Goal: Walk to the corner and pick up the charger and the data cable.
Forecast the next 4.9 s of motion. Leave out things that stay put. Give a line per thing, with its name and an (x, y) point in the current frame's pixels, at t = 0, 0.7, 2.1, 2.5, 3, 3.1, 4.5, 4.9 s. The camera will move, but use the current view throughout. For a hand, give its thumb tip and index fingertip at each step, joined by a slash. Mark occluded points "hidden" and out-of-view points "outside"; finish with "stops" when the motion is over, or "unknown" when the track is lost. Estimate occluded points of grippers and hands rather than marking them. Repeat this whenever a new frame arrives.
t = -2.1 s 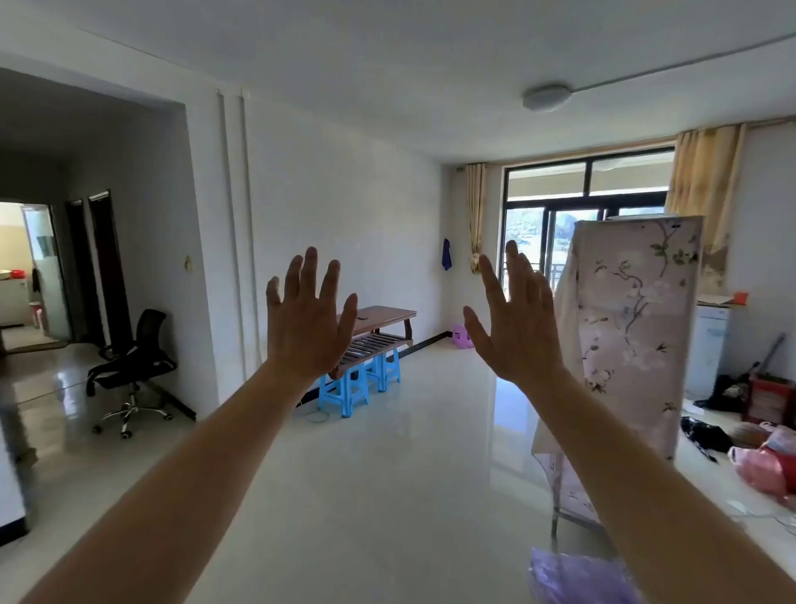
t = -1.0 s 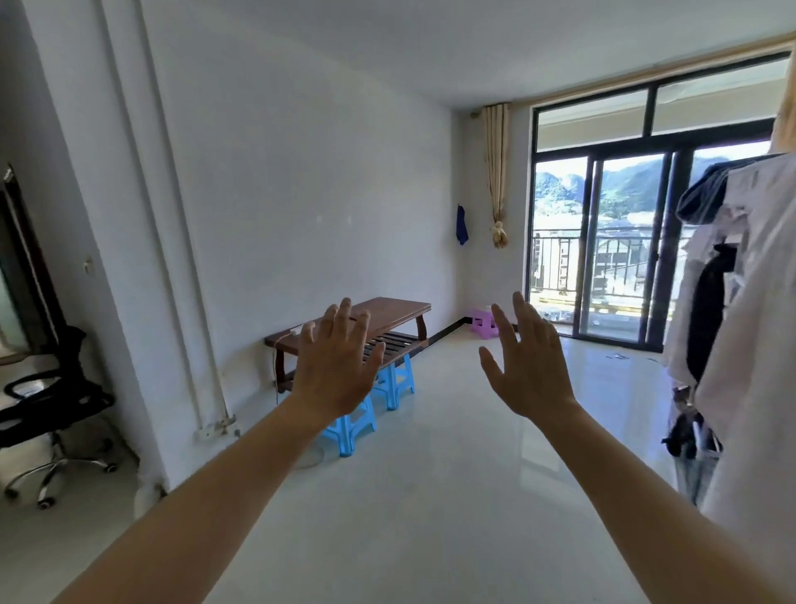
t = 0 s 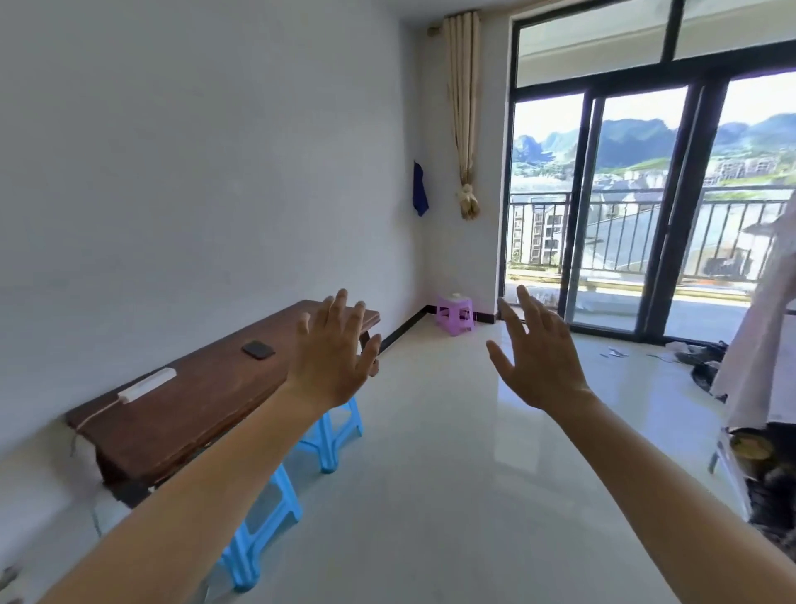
white charger plug: hidden hidden (455, 295) (455, 295) (455, 295) (455, 295) (447, 242) (429, 231)
white data cable: hidden hidden (457, 300) (457, 300) (457, 300) (457, 300) (438, 249) (430, 238)
left hand: (376, 334)/(359, 301) (408, 250)/(399, 241) (440, 243)/(437, 242) (442, 241)/(438, 241) (442, 265)/(438, 266) (444, 272)/(441, 273) (431, 243)/(433, 245) (417, 233)/(423, 234)
right hand: (492, 346)/(505, 305) (447, 257)/(451, 241) (466, 242)/(469, 237) (465, 241)/(467, 237) (459, 264)/(460, 263) (458, 270)/(460, 269) (445, 242)/(448, 243) (427, 229)/(430, 235)

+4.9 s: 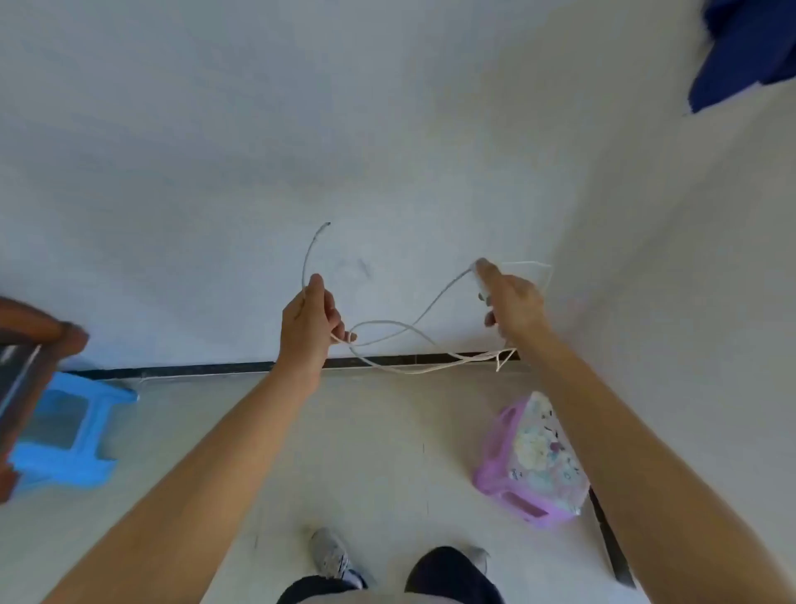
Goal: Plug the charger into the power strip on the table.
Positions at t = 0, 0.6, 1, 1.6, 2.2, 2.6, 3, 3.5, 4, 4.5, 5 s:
white charger plug: (483, 281) outside outside outside outside outside outside outside outside outside outside
white data cable: (398, 342) outside outside outside outside outside outside outside outside outside outside
left hand: (318, 278)/(331, 310) outside outside outside outside outside outside outside outside outside outside
right hand: (478, 261)/(480, 298) outside outside outside outside outside outside outside outside outside outside

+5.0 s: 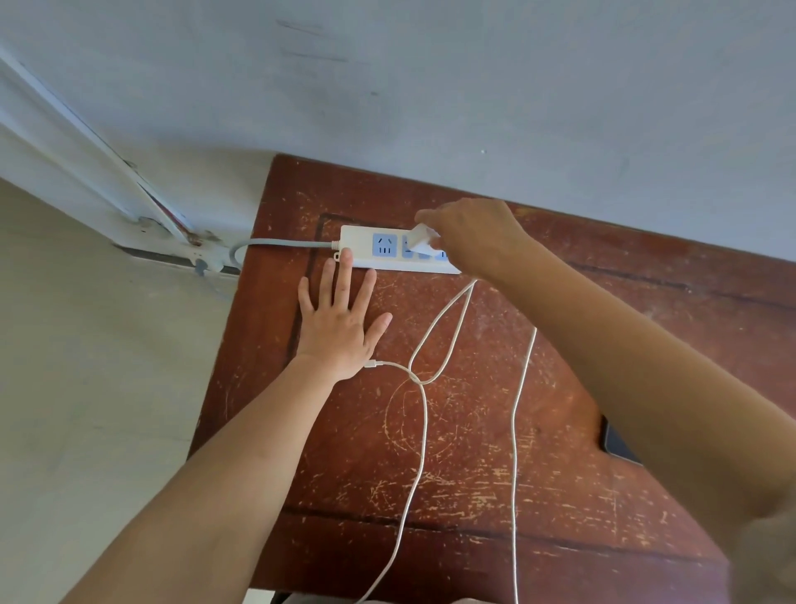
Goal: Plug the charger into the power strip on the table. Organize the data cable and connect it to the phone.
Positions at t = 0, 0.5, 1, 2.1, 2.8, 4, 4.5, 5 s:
white data cable: (423, 386) (420, 386) (420, 396) (432, 416) (394, 390) (607, 484) (555, 437) (526, 483)
left hand: (388, 309)/(367, 264) (386, 311)/(365, 266) (358, 327)/(348, 298) (406, 348)/(404, 346) (352, 301)/(362, 296) (373, 330)/(379, 318) (447, 454)/(409, 468) (432, 540)/(422, 519)
right hand: (448, 230)/(424, 216) (436, 237)/(415, 223) (479, 285)/(505, 241) (548, 340)/(531, 327) (481, 362)/(506, 321) outside/(754, 366) (590, 519)/(564, 507) (543, 583)/(553, 546)

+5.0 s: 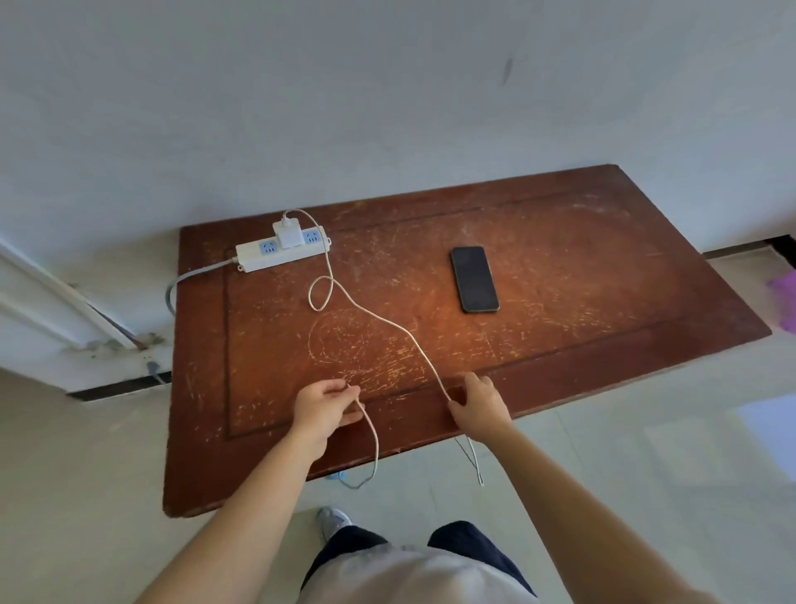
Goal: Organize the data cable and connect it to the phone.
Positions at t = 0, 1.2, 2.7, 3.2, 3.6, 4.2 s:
white data cable: (417, 345) (494, 416) (611, 361) (631, 355) (637, 354) (682, 340)
black smartphone: (474, 279) (475, 275) (576, 252) (571, 251) (534, 232) (548, 228)
left hand: (358, 394)/(350, 389) (508, 281)/(449, 272) (601, 252)/(594, 247) (581, 197)/(599, 218) (516, 198)/(564, 192) (535, 203)/(582, 188)
right hand: (452, 399)/(456, 380) (625, 282)/(600, 289) (643, 267)/(619, 284) (658, 261)/(619, 286) (662, 258)/(642, 261) (690, 228)/(689, 228)

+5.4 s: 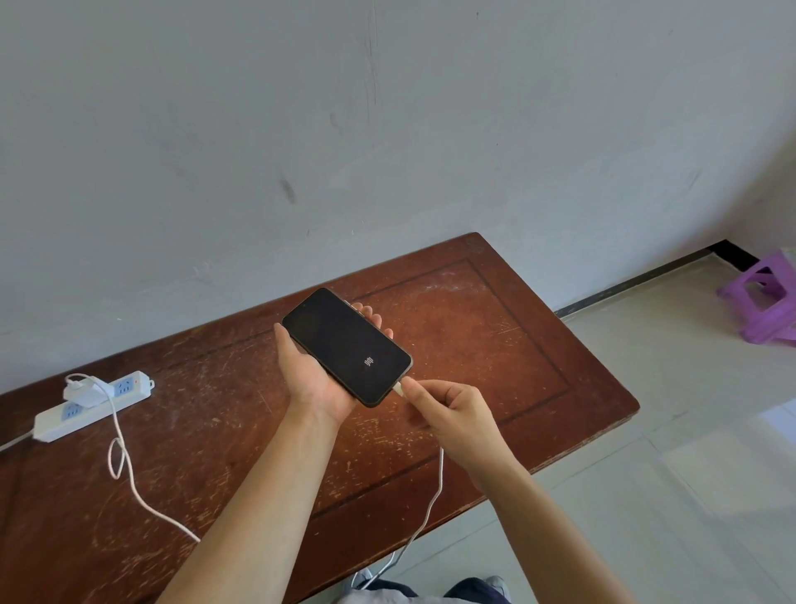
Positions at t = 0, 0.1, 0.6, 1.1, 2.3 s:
black smartphone: (347, 346) (347, 343) (359, 344) (358, 348) (382, 355)
left hand: (287, 319)/(354, 307) (287, 314)/(356, 303) (299, 303)/(367, 302) (297, 306)/(373, 308) (339, 316)/(386, 324)
right hand: (406, 374)/(391, 393) (419, 360)/(402, 372) (424, 363)/(409, 366) (425, 372)/(408, 375) (383, 406)/(408, 371)

